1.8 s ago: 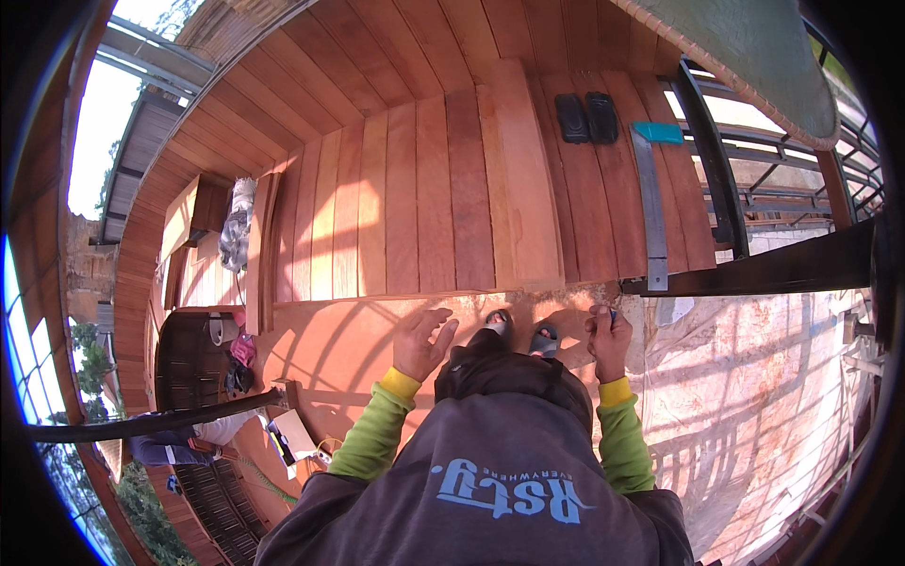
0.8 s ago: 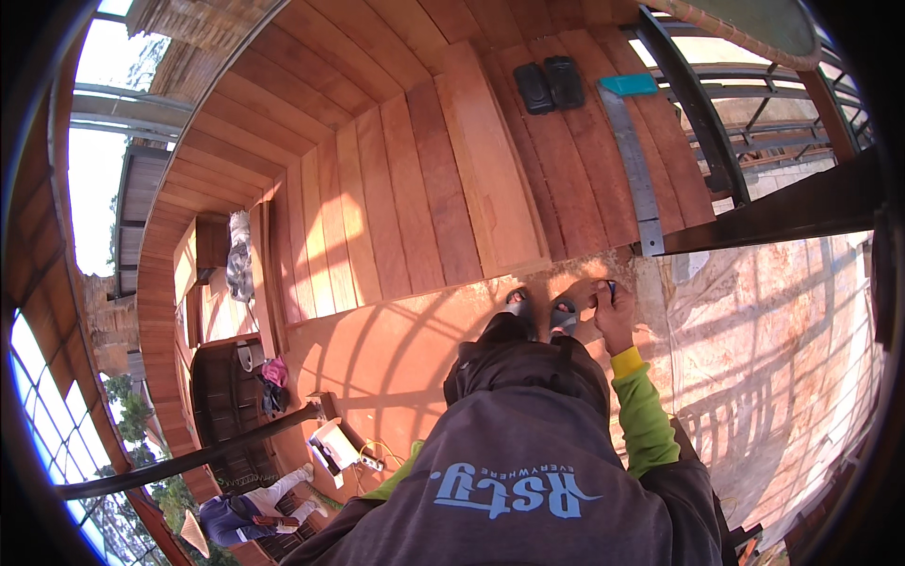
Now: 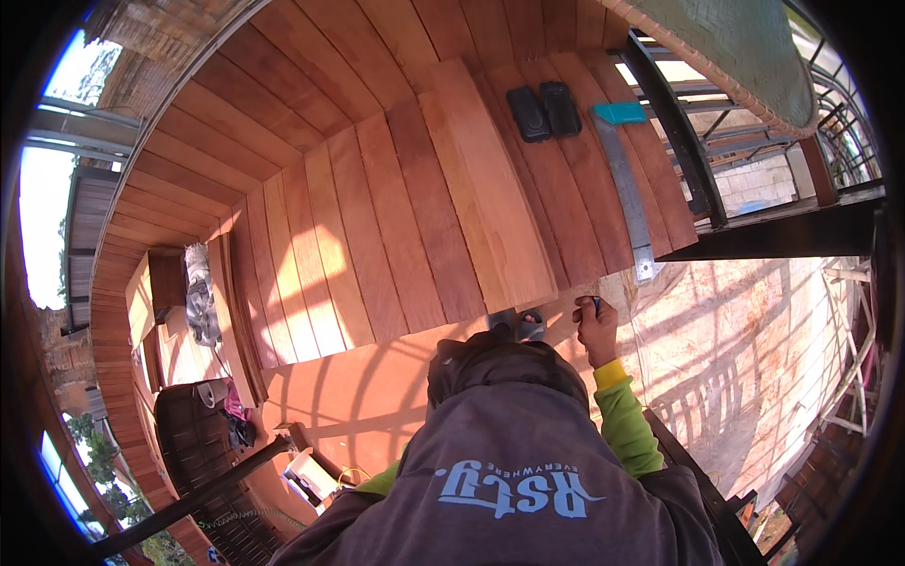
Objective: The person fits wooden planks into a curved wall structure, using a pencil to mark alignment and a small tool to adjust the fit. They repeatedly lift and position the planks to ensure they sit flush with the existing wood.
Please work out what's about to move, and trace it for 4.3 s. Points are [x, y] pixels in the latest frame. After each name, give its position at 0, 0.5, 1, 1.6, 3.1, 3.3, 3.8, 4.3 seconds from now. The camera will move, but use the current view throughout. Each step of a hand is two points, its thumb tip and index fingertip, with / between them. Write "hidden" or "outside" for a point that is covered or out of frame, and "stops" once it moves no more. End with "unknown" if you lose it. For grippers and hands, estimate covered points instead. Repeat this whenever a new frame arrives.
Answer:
blue pencil: [595, 306] [593, 330] [592, 335] [603, 330] [568, 288] [555, 286] stops
reddish wooden plank: [498, 177] [498, 177] [498, 177] [498, 177] [491, 184] [490, 188] [486, 195] [486, 195]
left hand: [436, 420]/[437, 430] [436, 418]/[434, 429] [427, 409]/[423, 421] [402, 371]/[392, 381] [487, 139]/[436, 96] [479, 94]/[419, 91] [463, 91]/[422, 96] [460, 89]/[424, 95]
right hand: [585, 298]/[577, 303] [584, 322]/[577, 326] [582, 327]/[577, 329] [598, 315]/[591, 315] [550, 285]/[562, 262] [537, 287]/[553, 263] stops

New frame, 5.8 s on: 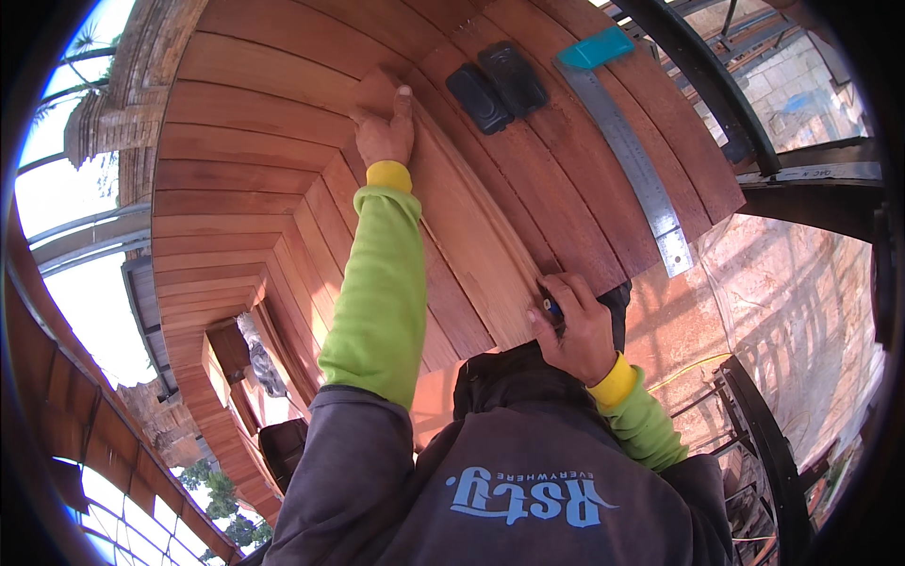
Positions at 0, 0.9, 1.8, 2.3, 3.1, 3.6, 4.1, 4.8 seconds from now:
blue pencil: [552, 308] [594, 310] [579, 318] [592, 334] [560, 296] [472, 148] [539, 258] [524, 234]
reddish wooden plank: [460, 212] [469, 217] [474, 230] [475, 226] [465, 216] [461, 213] [457, 211] [448, 200]
left hand: [414, 96]/[359, 115] [484, 253]/[424, 164] stops
right hand: [534, 313]/[547, 282] [597, 294]/[585, 287] [560, 310]/[561, 308] [571, 327]/[574, 325] [537, 286]/[550, 288] [454, 162]/[475, 164] [519, 250]/[536, 258] [502, 210]/[517, 226]

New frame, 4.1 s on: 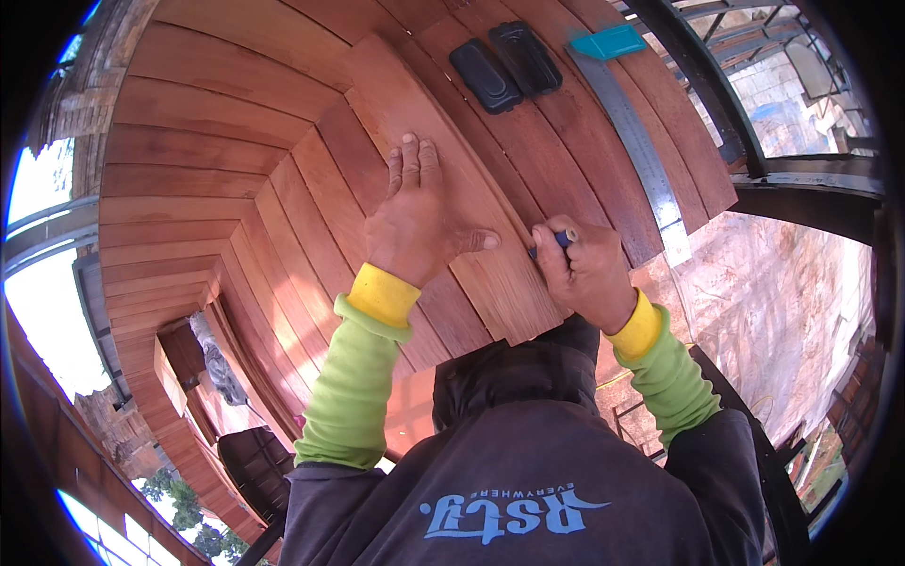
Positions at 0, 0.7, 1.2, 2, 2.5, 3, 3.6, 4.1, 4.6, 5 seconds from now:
blue pencil: [554, 242] [540, 216] [419, 29] [454, 76] [410, 22] [547, 235] [400, 9] [565, 273] [433, 55] [563, 258]
reddish wooden plank: [455, 191] [446, 178] [452, 174] [449, 166] [450, 167] [442, 169] [444, 174] [444, 177] stops
right hand: [535, 233]/[549, 243] [518, 190]/[530, 208] [399, 32]/[425, 47] [437, 66]/[453, 86] [392, 13]/[414, 30] [523, 209]/[531, 219] [381, 11]/[405, 26] [547, 258]/[561, 268] [423, 64]/[441, 79] [542, 248]/[552, 255]

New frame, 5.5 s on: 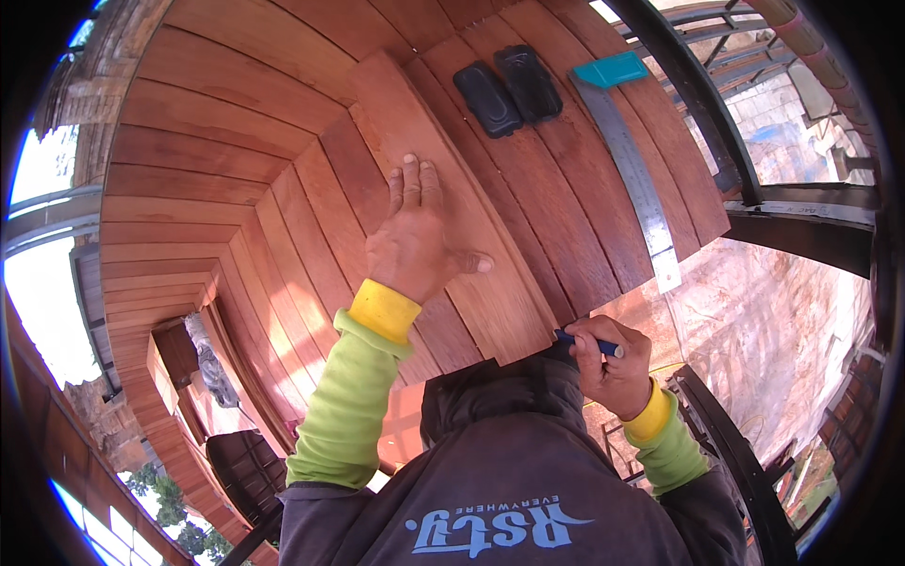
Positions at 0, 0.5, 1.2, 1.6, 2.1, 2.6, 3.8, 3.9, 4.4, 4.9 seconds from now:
blue pencil: [590, 342] [558, 295] [567, 313] [545, 263] [421, 48] [598, 379] [696, 307] [685, 300] [678, 309] [669, 306]
reddish wooden plank: [450, 208] [444, 204] [451, 204] [448, 202] [447, 203] [450, 212] [369, 288] [368, 302] [368, 291] [367, 320]
left hand: [481, 269]/[424, 164] [486, 269]/[425, 165] [478, 264]/[424, 164] [485, 271]/[424, 165] [487, 269]/[425, 164] [479, 260]/[423, 163] [389, 267]/[337, 272] [389, 278]/[341, 285] [390, 281]/[355, 292] [527, 292]/[463, 293]
right hand: [576, 336]/[576, 332] [541, 285]/[548, 286] [549, 304]/[555, 306] [522, 258]/[531, 260] [403, 57]/[428, 73] [590, 364]/[589, 367] [693, 291]/[684, 299] [681, 286]/[674, 295] [668, 294]/[662, 302] [661, 293]/[658, 306]

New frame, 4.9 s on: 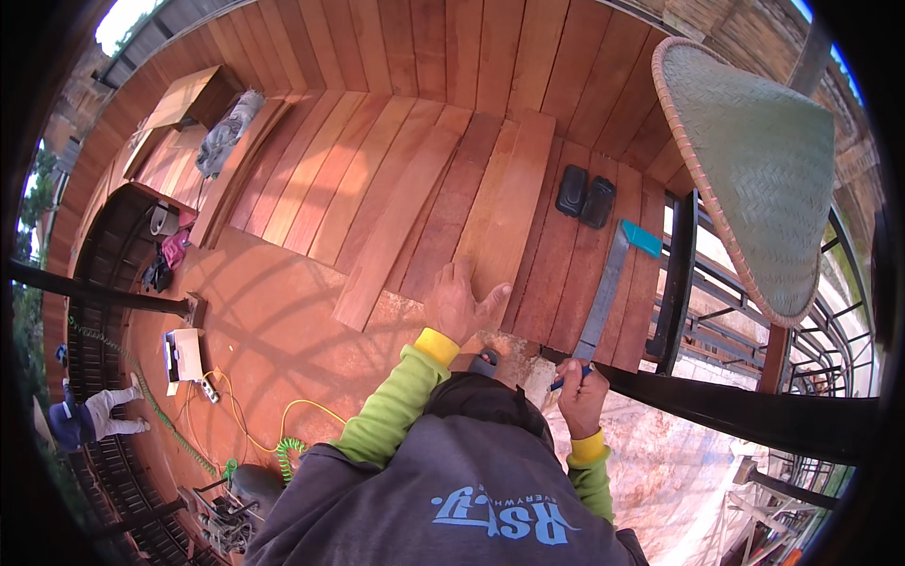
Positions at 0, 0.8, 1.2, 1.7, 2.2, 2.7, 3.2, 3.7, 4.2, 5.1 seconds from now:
blue pencil: [571, 376] [572, 372] [569, 345] [552, 252] [575, 271] [525, 357] [507, 367] [513, 351] [527, 335] [505, 318]
reddish wooden plank: [508, 219] [503, 216] [491, 227] [463, 282] [462, 256] [483, 235] [519, 241] [520, 231] [519, 222] [513, 216]
left hand: [505, 290]/[467, 259] [488, 314]/[451, 295] [450, 331]/[418, 298] [369, 343]/[369, 296] [356, 250]/[362, 205] [443, 195]/[450, 184] [508, 225]/[513, 207] [513, 206]/[517, 192] [501, 237]/[501, 217] [469, 333]/[473, 268]
right hand: [573, 362]/[563, 374] [570, 358]/[562, 366] [563, 333]/[561, 316] [566, 273]/[554, 228] [577, 304]/[580, 257] [498, 368]/[539, 338] [485, 355]/[516, 352] [501, 337]/[499, 342] [512, 324]/[512, 325] [501, 321]/[513, 317]

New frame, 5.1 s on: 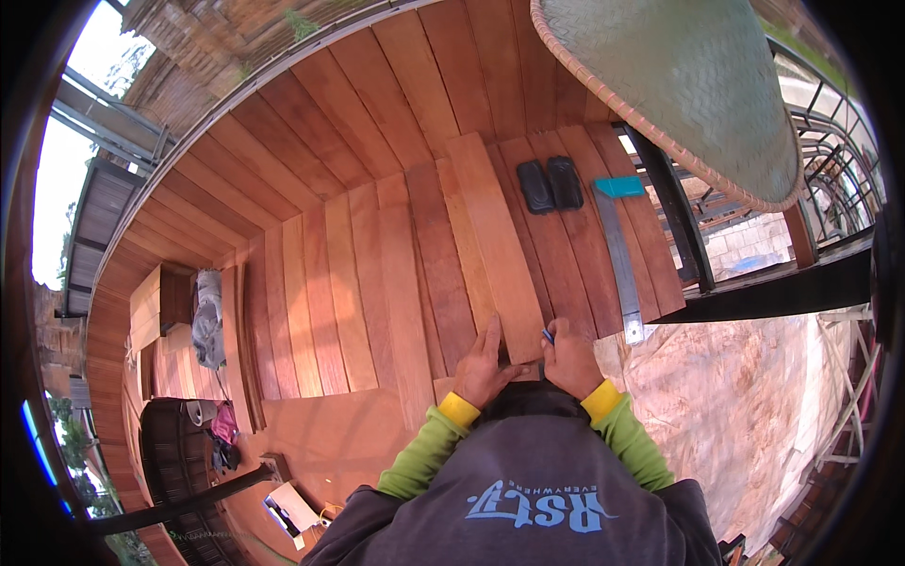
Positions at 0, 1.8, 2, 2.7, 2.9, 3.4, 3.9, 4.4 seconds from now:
left hand: [525, 369]/[493, 314] [493, 423]/[492, 426] [500, 431]/[500, 434] [498, 444]/[499, 448] [495, 460]/[497, 462] [484, 474]/[488, 476] [492, 478]/[499, 477] [499, 478]/[506, 479]
right hand: [545, 342]/[554, 331] [571, 273]/[566, 271] [571, 273]/[566, 273] [531, 291]/[529, 273] [517, 294]/[514, 277] [498, 290]/[495, 274] [481, 290]/[476, 276] [488, 275]/[486, 261]

